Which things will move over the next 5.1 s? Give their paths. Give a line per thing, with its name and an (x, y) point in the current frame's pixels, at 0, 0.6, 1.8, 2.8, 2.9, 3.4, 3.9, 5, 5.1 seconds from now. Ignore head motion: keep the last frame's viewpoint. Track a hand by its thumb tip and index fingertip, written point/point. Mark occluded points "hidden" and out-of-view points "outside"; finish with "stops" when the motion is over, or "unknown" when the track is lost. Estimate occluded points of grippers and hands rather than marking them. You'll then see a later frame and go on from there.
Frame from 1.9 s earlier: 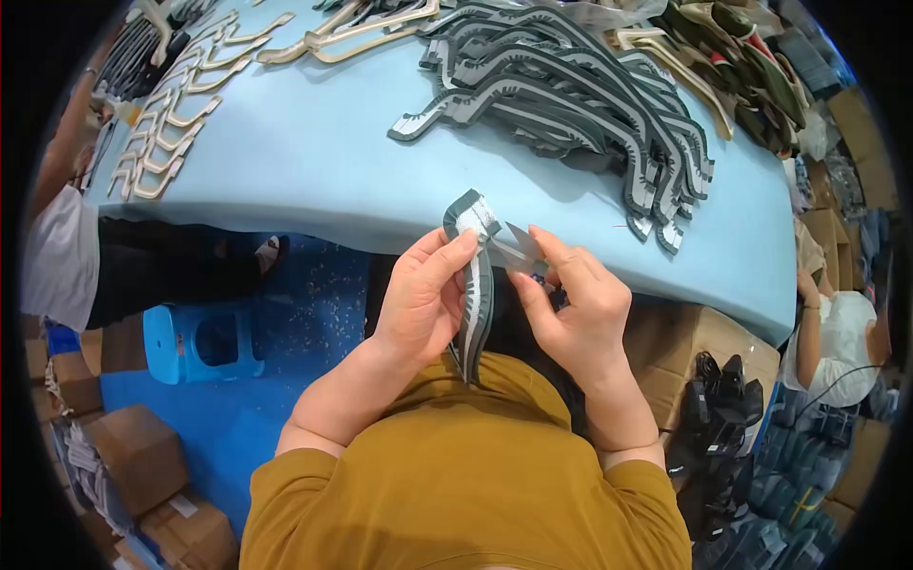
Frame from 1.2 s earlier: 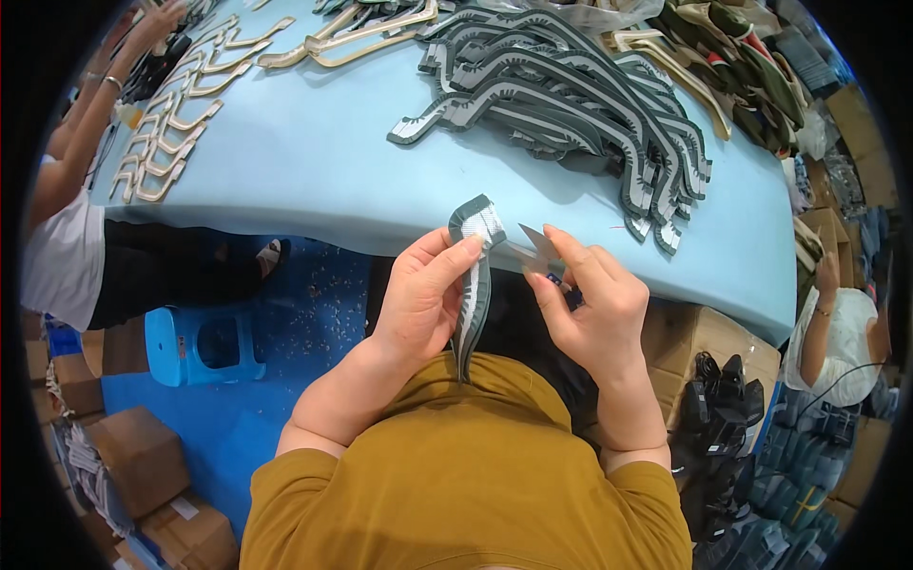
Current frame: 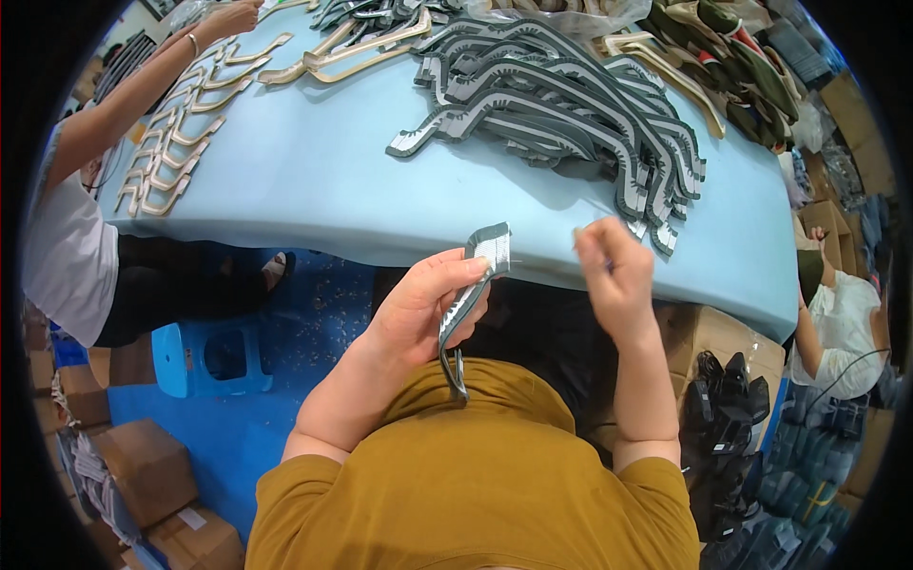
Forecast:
dark green and white curved shoe strip: (448, 328) (448, 330) (327, 277) (422, 209) (420, 212) (423, 216) hidden (360, 262) (360, 261)
metal thread snips with blue handle: (599, 254) (537, 280) (432, 361) (535, 295) (530, 310) (508, 318) (513, 308) (541, 314) (540, 301)
left hand: (479, 264)/(486, 278) (479, 266)/(487, 277) (207, 235)/(240, 206) (455, 298)/(454, 300) (452, 303)/(453, 303) (455, 312)/(455, 316) unknown
right hand: (575, 245)/(584, 241) (533, 295)/(532, 266) (416, 356)/(417, 334) (530, 310)/(529, 281) (528, 329)/(524, 295) (512, 331)/(502, 306) (519, 318)/(508, 293) (517, 303)/(519, 276) (522, 305)/(534, 275)

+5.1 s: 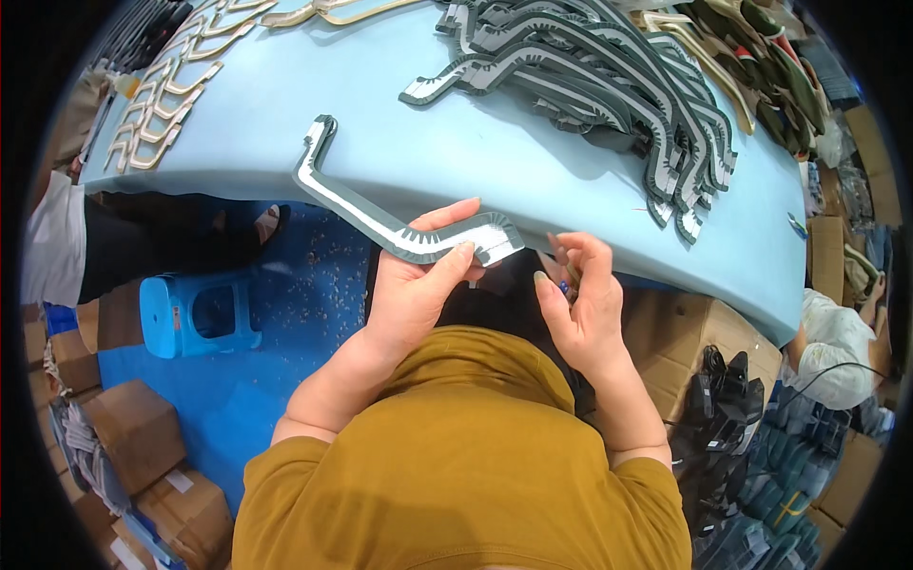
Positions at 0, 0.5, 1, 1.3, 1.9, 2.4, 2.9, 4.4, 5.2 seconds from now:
dark green and white curved shoe strip: (364, 217) (369, 219) (378, 224) (373, 202) (365, 183) (384, 195) (372, 192) (399, 212) hidden
metal thread snips with blue handle: (562, 276) (532, 271) (546, 273) (555, 249) (556, 251) (642, 179) (568, 241) (581, 208) (634, 226)
left hand: (466, 248)/(470, 206) (483, 247)/(484, 202) (487, 258)/(491, 213) (460, 215)/(460, 174) (443, 193)/(463, 158) (466, 210)/(480, 185) (470, 187)/(485, 159) (492, 222)/(501, 198) outside
right hand: (542, 279)/(559, 248) (537, 287)/(541, 248) (535, 283)/(548, 249) (546, 265)/(569, 233) (540, 261)/(558, 236) (607, 181)/(619, 157) (556, 249)/(570, 214) (550, 214)/(558, 202) (610, 210)/(610, 213)

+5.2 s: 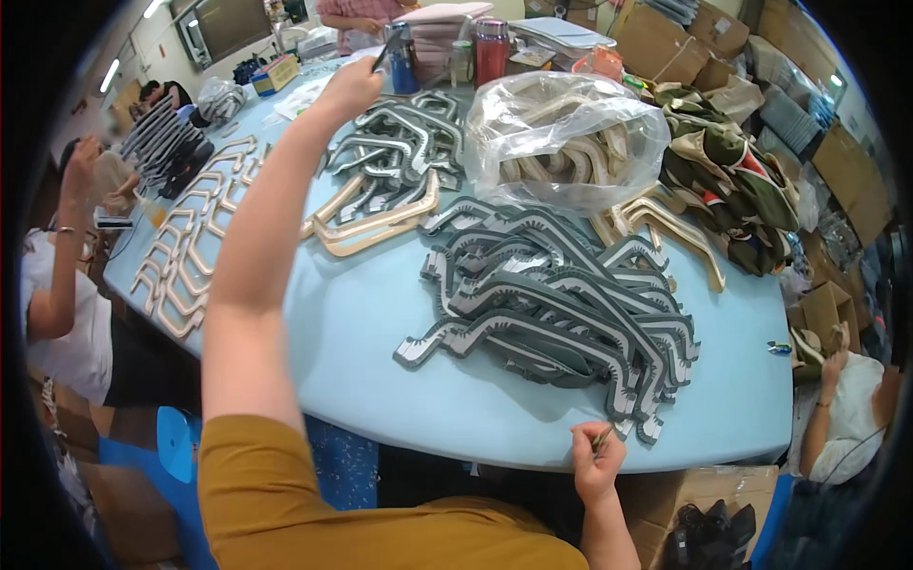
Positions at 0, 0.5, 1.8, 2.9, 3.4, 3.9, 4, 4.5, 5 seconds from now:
dark green and white curved shoe strip: (561, 336) (561, 336) (561, 336) (561, 336) (561, 336) (561, 336) (583, 326) (581, 310) (544, 277)
left hand: (388, 84)/(381, 62) (378, 167)/(385, 127) (466, 341)/(465, 336) (583, 361)/(585, 343) (565, 345)/(575, 333) (540, 347)/(545, 337) (549, 350)/(561, 336) (588, 339)/(590, 300) (576, 309)/(580, 268)

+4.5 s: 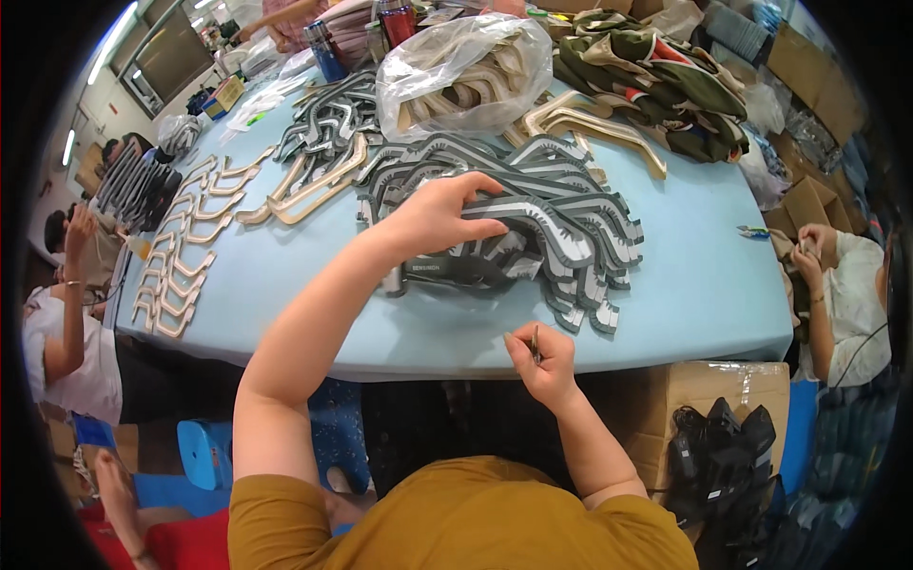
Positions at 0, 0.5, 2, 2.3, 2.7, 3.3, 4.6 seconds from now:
metal thread snips with blue handle: (535, 349) (550, 328) (435, 373) (428, 377) (422, 381) (420, 379) (444, 393)
dark green and white curved shoe strip: (492, 211) (361, 191) (313, 462) (316, 473) (313, 474) (334, 470) (335, 472)
left hand: (496, 230)/(494, 197) (428, 180)/(415, 144) (349, 398)/(363, 382) (349, 403)/(363, 386) (346, 402)/(360, 391) (370, 401)/(378, 398) (384, 419)/(395, 411)
right hand: (507, 340)/(515, 349) (529, 326)/(530, 335) (442, 383)/(421, 356) (437, 385)/(415, 359) (427, 388)/(411, 363) (421, 401)/(416, 373) (466, 400)/(444, 382)

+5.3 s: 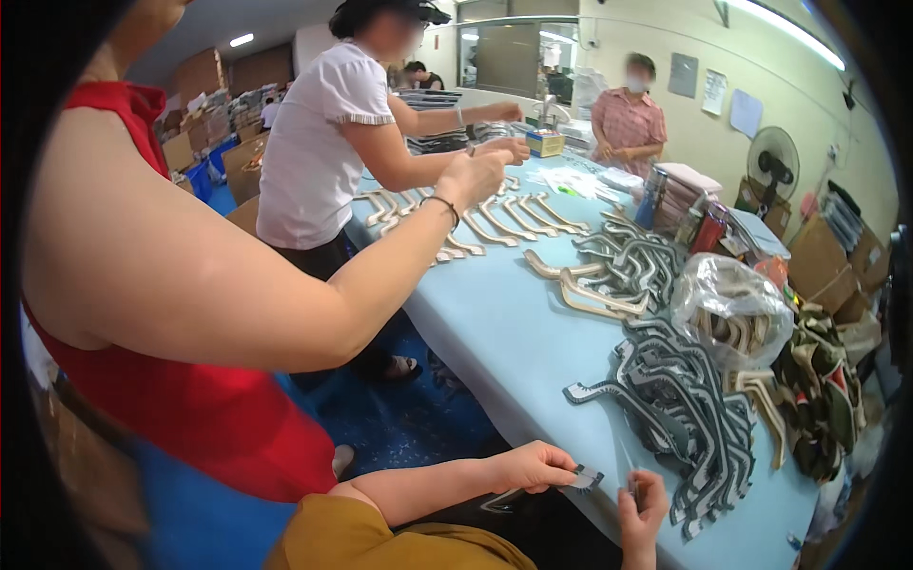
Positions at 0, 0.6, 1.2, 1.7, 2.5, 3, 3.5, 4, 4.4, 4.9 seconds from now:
metal thread snips with blue handle: (632, 489) (628, 477) (615, 468) (591, 480) (635, 477) (609, 484) (602, 500) (599, 498) (594, 518) (607, 478)
dark green and white curved shoe strip: (516, 490) (558, 481) (527, 491) (521, 485) (540, 472) (530, 510) (525, 504) (525, 506) (546, 481) (586, 471)
left hand: (574, 480)/(578, 482) (572, 469)/(573, 462) (562, 474)/(572, 467) (563, 464)/(570, 460) (563, 478)/(574, 469) (568, 497)/(571, 501) (562, 487)/(567, 487) (563, 491)/(568, 491) (562, 439)/(568, 440) (533, 536)/(551, 518)
right hand: (619, 495)/(627, 482) (603, 476)/(610, 481) (596, 472)/(601, 470) (594, 494)/(603, 465) (619, 477)/(617, 481) (592, 492)/(592, 492) (593, 508)/(605, 483) (594, 506)/(603, 488) (567, 515)/(584, 494) (581, 482)/(576, 484)

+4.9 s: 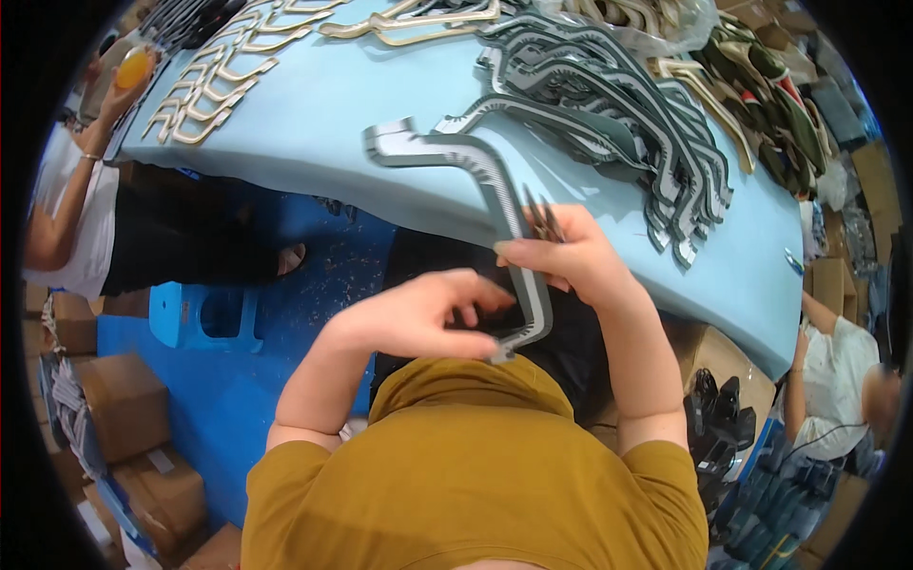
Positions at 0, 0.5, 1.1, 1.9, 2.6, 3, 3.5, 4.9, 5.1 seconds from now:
metal thread snips with blue handle: (545, 228) (584, 246) (547, 264) (547, 263) (567, 266) (594, 263) (594, 278) (551, 294) (550, 295)
dark green and white curved shoe strip: (511, 228) (456, 209) (421, 217) (425, 224) (419, 220) (438, 235) (390, 240) (372, 288) (378, 288)
left hand: (490, 348)/(503, 307) (491, 256)/(507, 252) (500, 259)/(502, 244) (498, 265)/(504, 245) (481, 234)/(487, 232) (502, 261)/(508, 242) (494, 267)/(501, 241) (514, 287)/(525, 263) (514, 289)/(523, 266)
right hand: (508, 250)/(504, 253) (570, 254)/(578, 230) (552, 279)/(558, 247) (547, 274)/(552, 245) (565, 280)/(576, 250) (571, 275)/(584, 246) (582, 276)/(575, 269) (549, 309)/(555, 282) (553, 309)/(559, 283)

